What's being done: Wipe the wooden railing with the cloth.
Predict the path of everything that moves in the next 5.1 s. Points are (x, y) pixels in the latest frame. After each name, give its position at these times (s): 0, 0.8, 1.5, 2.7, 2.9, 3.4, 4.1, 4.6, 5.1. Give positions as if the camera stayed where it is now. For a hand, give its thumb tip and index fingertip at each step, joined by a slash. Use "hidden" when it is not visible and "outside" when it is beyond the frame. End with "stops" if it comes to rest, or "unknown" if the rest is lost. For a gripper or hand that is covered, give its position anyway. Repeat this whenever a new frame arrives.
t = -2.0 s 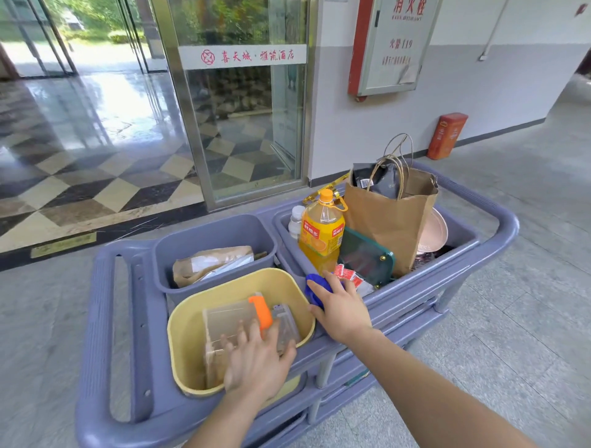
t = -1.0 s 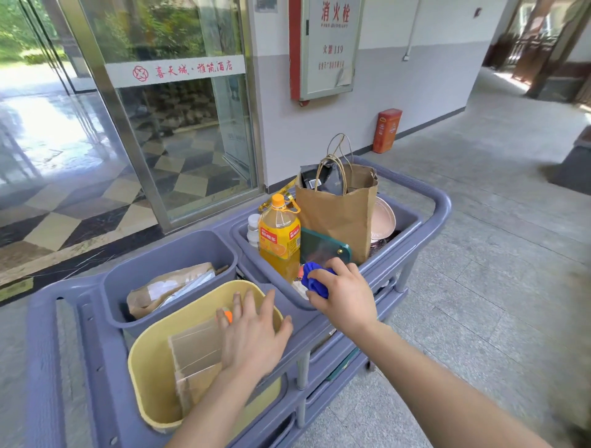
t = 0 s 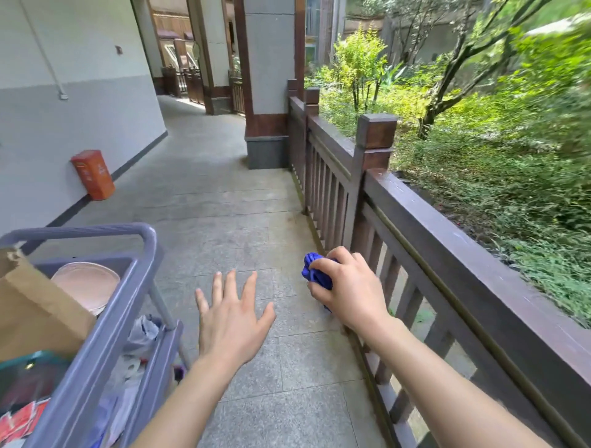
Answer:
blue cloth: (317, 272) (474, 277) outside outside outside outside outside outside outside
left hand: (269, 302)/(250, 272) (427, 272)/(418, 246) (555, 317)/(562, 304) (553, 326)/(557, 318) (552, 325)/(557, 317) (553, 324)/(554, 315) (553, 323)/(555, 315) (553, 325)/(550, 314) (490, 270)/(494, 264)
right hand: (313, 283)/(316, 271) (464, 280)/(470, 275) outside outside outside outside outside outside (585, 333)/outside

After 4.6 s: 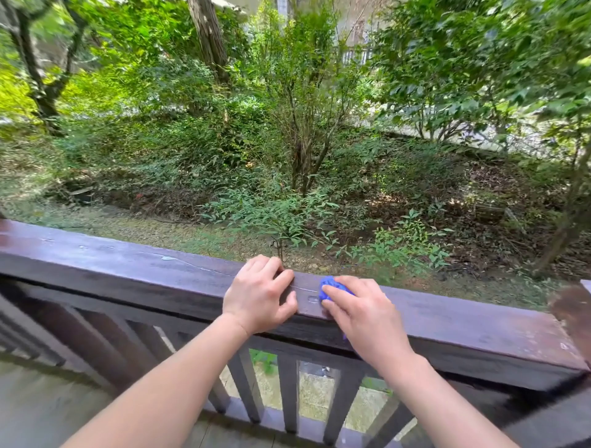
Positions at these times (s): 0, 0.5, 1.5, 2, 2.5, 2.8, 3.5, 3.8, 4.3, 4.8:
blue cloth: (332, 291) (315, 276) (295, 274) (256, 279) (260, 267) (237, 265) (211, 262) (186, 266) (185, 250) (155, 259)
left hand: (290, 291)/(282, 280) (219, 281)/(217, 272) (206, 279)/(204, 274) (206, 278)/(203, 273) (206, 277)/(204, 273) (206, 279)/(201, 278) (122, 254)/(130, 258) (122, 254)/(129, 258) (126, 257)/(129, 259) (127, 259)/(130, 259)
right hand: (329, 301)/(329, 292) (309, 283)/(313, 279) (289, 278)/(293, 274) (250, 291)/(254, 282) (257, 274)/(262, 269) (235, 274)/(241, 267) (206, 270)/(212, 262) (181, 278)/(188, 267) (177, 258)/(187, 253) (147, 273)/(157, 262)

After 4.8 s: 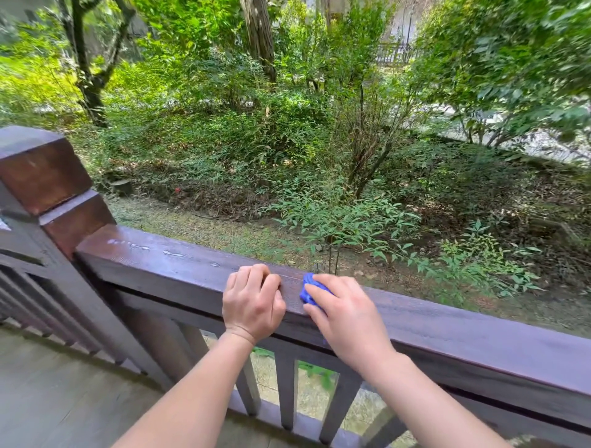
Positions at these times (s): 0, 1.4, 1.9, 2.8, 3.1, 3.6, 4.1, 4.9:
blue cloth: (313, 289) (240, 267) (246, 255) (196, 247) (196, 248) (181, 243) (172, 249) (156, 239)
left hand: (276, 284)/(272, 283) (200, 275)/(200, 269) (199, 273)/(200, 268) (173, 279)/(176, 272) (49, 190)/(48, 176) (23, 155)/(20, 140) stops
right hand: (310, 306)/(312, 291) (238, 282)/(243, 267) (242, 262)/(247, 257) (195, 257)/(198, 249) (193, 254)/(197, 248) (178, 254)/(181, 247) (169, 262)/(172, 252) (153, 246)/(161, 242)

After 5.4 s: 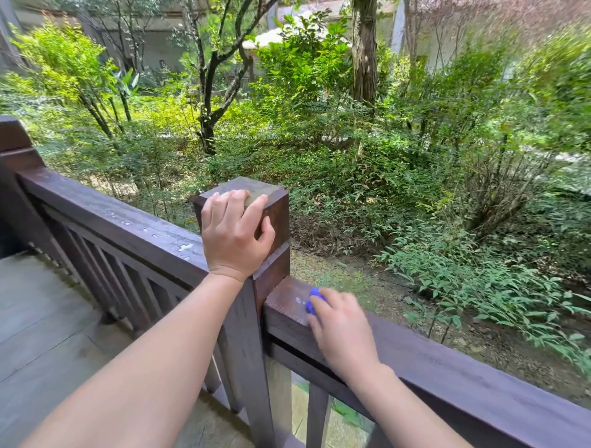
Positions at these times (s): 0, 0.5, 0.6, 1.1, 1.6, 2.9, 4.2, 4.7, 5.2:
blue cloth: (315, 300) (313, 296) (312, 285) (285, 277) (275, 326) (158, 240) (214, 241) (173, 240) (205, 236)
left hand: (258, 211)/(257, 197) (259, 211)/(258, 197) (259, 211)/(258, 197) (258, 211)/(259, 199) (258, 219)/(259, 204) (89, 245)/(102, 233) (145, 225)/(151, 226) stops
right hand: (310, 314)/(312, 306) (312, 306)/(315, 299) (310, 289)/(313, 285) (281, 290)/(285, 286) (269, 326)/(270, 324) (153, 241)/(157, 237) (207, 246)/(217, 241) (165, 245)/(175, 240) (200, 237)/(208, 237)

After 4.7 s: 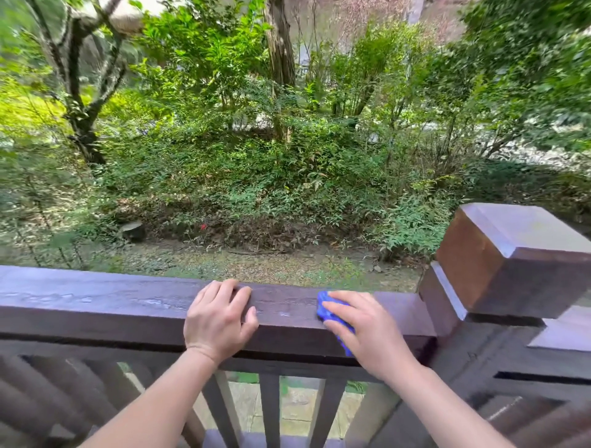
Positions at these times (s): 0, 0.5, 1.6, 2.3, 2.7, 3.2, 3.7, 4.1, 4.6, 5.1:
blue cloth: (332, 310) (359, 288) (290, 287) (238, 301) (220, 304) (219, 289) (186, 297) (176, 294) (189, 281) (152, 281)
left hand: (248, 304)/(243, 296) (248, 304)/(244, 299) (241, 308)/(238, 303) (146, 291)/(145, 288) (145, 290)/(147, 287) (152, 293)/(145, 293) (163, 315)/(147, 296) (163, 315)/(149, 293) (133, 306)/(128, 287) (8, 292)/(5, 281)
right hand: (329, 323)/(327, 310) (356, 293)/(359, 288) (287, 295)/(290, 290) (235, 310)/(237, 303) (217, 319)/(219, 311) (215, 294)/(218, 288) (180, 308)/(186, 301) (171, 303)/(177, 295) (186, 293)/(187, 284) (143, 288)/(156, 283)

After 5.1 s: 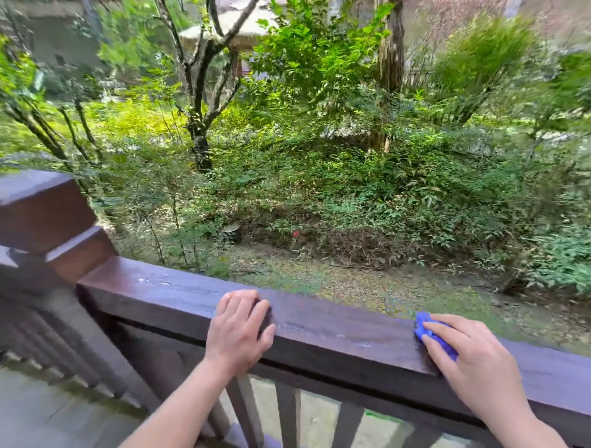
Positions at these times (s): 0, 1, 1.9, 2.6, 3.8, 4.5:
blue cloth: (432, 332) (355, 337) (336, 306) (304, 300) (233, 298) (228, 297)
left hand: (270, 318)/(262, 304) (269, 314)/(266, 302) (268, 312)/(265, 301) (270, 314)/(266, 302) (70, 204)/(57, 189) (49, 182)/(50, 182)
right hand: (431, 341)/(429, 332) (352, 349)/(353, 339) (331, 309)/(334, 306) (299, 301)/(301, 295) (231, 310)/(231, 301) (223, 308)/(226, 300)

